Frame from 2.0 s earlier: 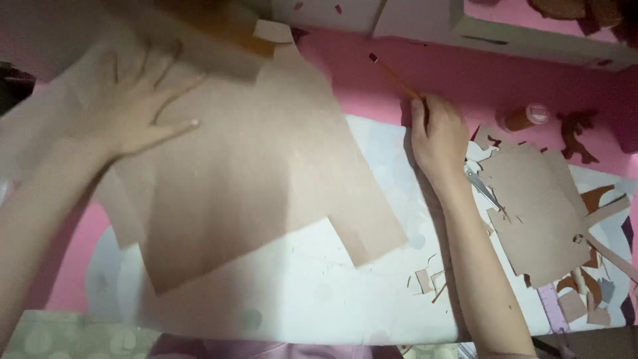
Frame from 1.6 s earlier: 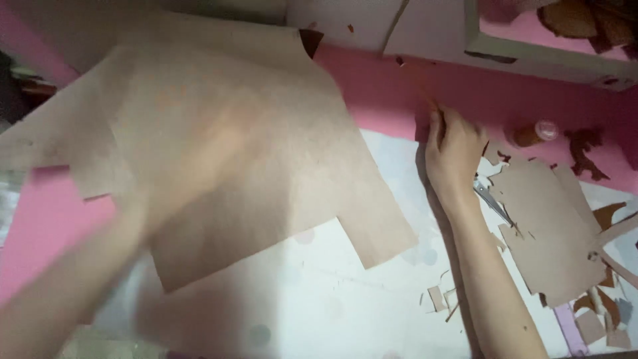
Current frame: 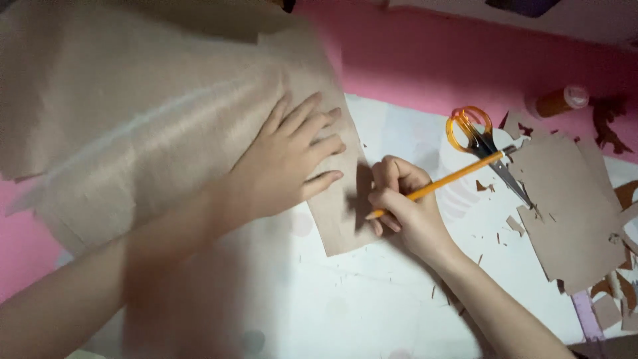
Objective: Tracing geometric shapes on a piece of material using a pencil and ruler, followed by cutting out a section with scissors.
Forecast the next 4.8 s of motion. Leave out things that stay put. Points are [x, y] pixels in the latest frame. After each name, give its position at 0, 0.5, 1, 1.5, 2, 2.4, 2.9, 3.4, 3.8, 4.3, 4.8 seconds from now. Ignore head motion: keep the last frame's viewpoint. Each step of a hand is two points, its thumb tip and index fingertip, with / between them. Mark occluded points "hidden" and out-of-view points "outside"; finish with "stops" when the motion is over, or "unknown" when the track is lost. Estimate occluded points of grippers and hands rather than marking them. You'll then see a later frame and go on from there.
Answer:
large beige textured sheet: [179, 108] [173, 128] stops
orange pencil: [441, 182] [432, 196] [401, 202] [405, 207] [405, 215] [408, 213] [419, 204] [413, 217] [413, 223] [413, 219] [418, 212]
left hand: [338, 174]/[337, 153] [332, 174]/[344, 149] [332, 180]/[341, 151] [330, 181]/[341, 153] [329, 181]/[340, 152] [331, 183]/[341, 152] [334, 183]/[342, 152] [334, 184]/[342, 153] [334, 184]/[341, 152] [334, 183]/[341, 152] [332, 205]/[343, 150]
right hand: [368, 195]/[400, 198] [370, 176]/[370, 192] [316, 202]/[348, 211] [333, 187]/[359, 211] [334, 193]/[362, 213] [336, 198]/[366, 216] [346, 199]/[376, 219] [343, 217]/[373, 224] [340, 216]/[371, 229] [341, 217]/[372, 225] [347, 205]/[376, 223]

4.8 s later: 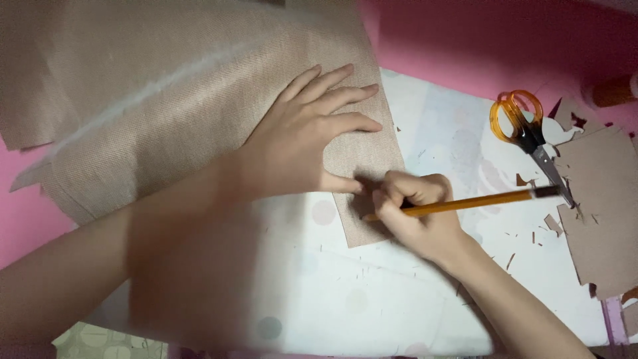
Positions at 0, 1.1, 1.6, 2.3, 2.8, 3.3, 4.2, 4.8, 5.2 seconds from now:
orange pencil: [462, 204] [455, 204] [471, 198] [459, 194] [484, 187] [473, 190] [472, 176] [477, 167] [488, 185]
right hand: [379, 191]/[412, 214] [375, 201]/[409, 216] [384, 197]/[418, 213] [383, 192]/[414, 209] [396, 177]/[424, 202] [390, 181]/[417, 201] [401, 193]/[430, 202] [405, 187]/[432, 198] [403, 155]/[428, 183]

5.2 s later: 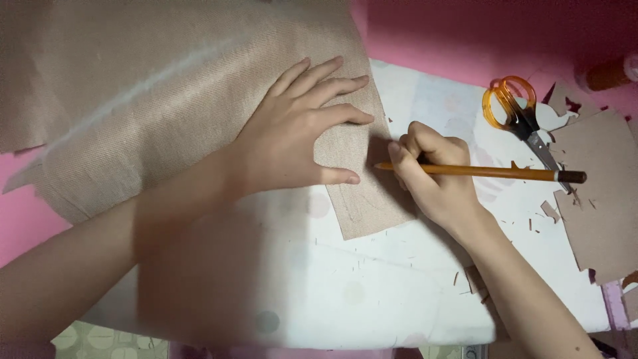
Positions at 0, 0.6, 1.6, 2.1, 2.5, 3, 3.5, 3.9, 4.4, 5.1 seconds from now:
orange pencil: [480, 172] [488, 161] [477, 165] [475, 169] [486, 154] [474, 168] [479, 173] [473, 181] [470, 182] [473, 166]
left hand: [358, 182]/[369, 122] [358, 181]/[370, 122] [359, 181]/[371, 122] [362, 183]/[372, 122] [358, 181]/[371, 123] [351, 142]/[371, 143] [350, 142]/[371, 149] stops
right hand: [395, 144]/[420, 172] [403, 155]/[432, 176] [398, 180]/[432, 187] [397, 185]/[429, 189] [405, 173]/[436, 183] [392, 138]/[426, 155] [398, 143]/[423, 169] [387, 151]/[417, 175] [386, 155]/[419, 178] [388, 146]/[414, 173]

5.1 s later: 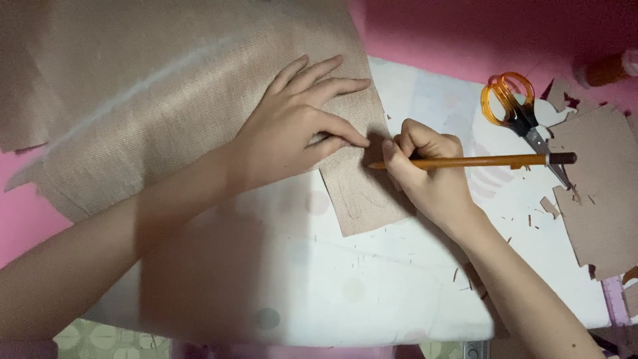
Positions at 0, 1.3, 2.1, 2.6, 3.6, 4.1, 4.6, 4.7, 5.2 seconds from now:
orange pencil: [472, 162] [473, 168] [468, 169] [479, 152] [440, 164] [447, 172] [460, 161] [459, 162] [439, 171]
left hand: [346, 139]/[369, 147] [348, 140]/[370, 150] [346, 139]/[368, 149] [346, 139]/[369, 151] [343, 139]/[356, 153] [343, 139]/[354, 154] [348, 142]/[363, 150] [347, 140]/[362, 150] [348, 140]/[351, 155]
right hand: [386, 143]/[412, 170] [390, 137]/[416, 164] [384, 144]/[411, 170] [392, 148]/[421, 171] [355, 156]/[387, 178] [365, 153]/[396, 171] [375, 144]/[400, 172] [373, 146]/[397, 173] [356, 148]/[381, 176]

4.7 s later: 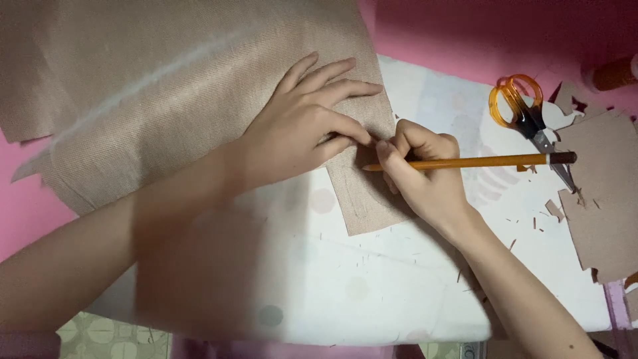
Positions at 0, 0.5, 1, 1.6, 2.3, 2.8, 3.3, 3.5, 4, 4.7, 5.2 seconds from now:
orange pencil: [470, 163] [449, 171] [449, 178] [470, 170] [475, 162] [490, 156] [518, 131] [518, 131] [516, 130] [477, 154] [475, 142]
left hand: [356, 138]/[370, 149] [357, 138]/[359, 153] [353, 137]/[360, 154] [356, 140]/[370, 151] [358, 139]/[374, 148] [361, 141]/[377, 148] [360, 140]/[378, 137] stops
right hand: [382, 144]/[406, 173] [365, 147]/[389, 175] [369, 145]/[396, 173] [382, 146]/[406, 174] [388, 153]/[412, 176] [408, 149]/[427, 172] [474, 101]/[494, 125] [474, 97]/[491, 124] [467, 97]/[485, 124] [385, 149]/[428, 157] [390, 148]/[427, 175]

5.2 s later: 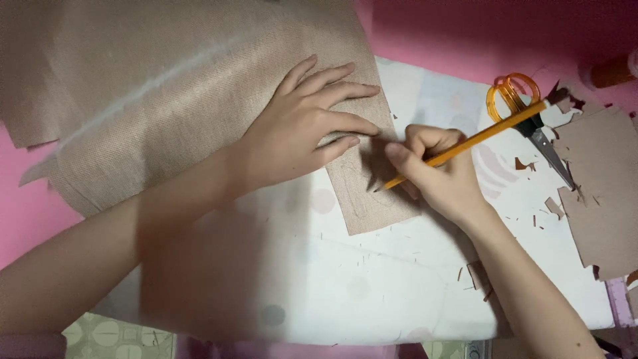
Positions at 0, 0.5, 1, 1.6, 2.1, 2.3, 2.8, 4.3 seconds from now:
orange pencil: [471, 143] [449, 163] [468, 163] [472, 159] [533, 125] [509, 142] [454, 160] [439, 168]
right hand: [386, 150]/[423, 176] [372, 173]/[410, 192] [390, 164]/[422, 177] [399, 177]/[430, 181] [473, 100]/[483, 125] [444, 103]/[458, 116] [375, 150]/[404, 173] [363, 148]/[391, 171]

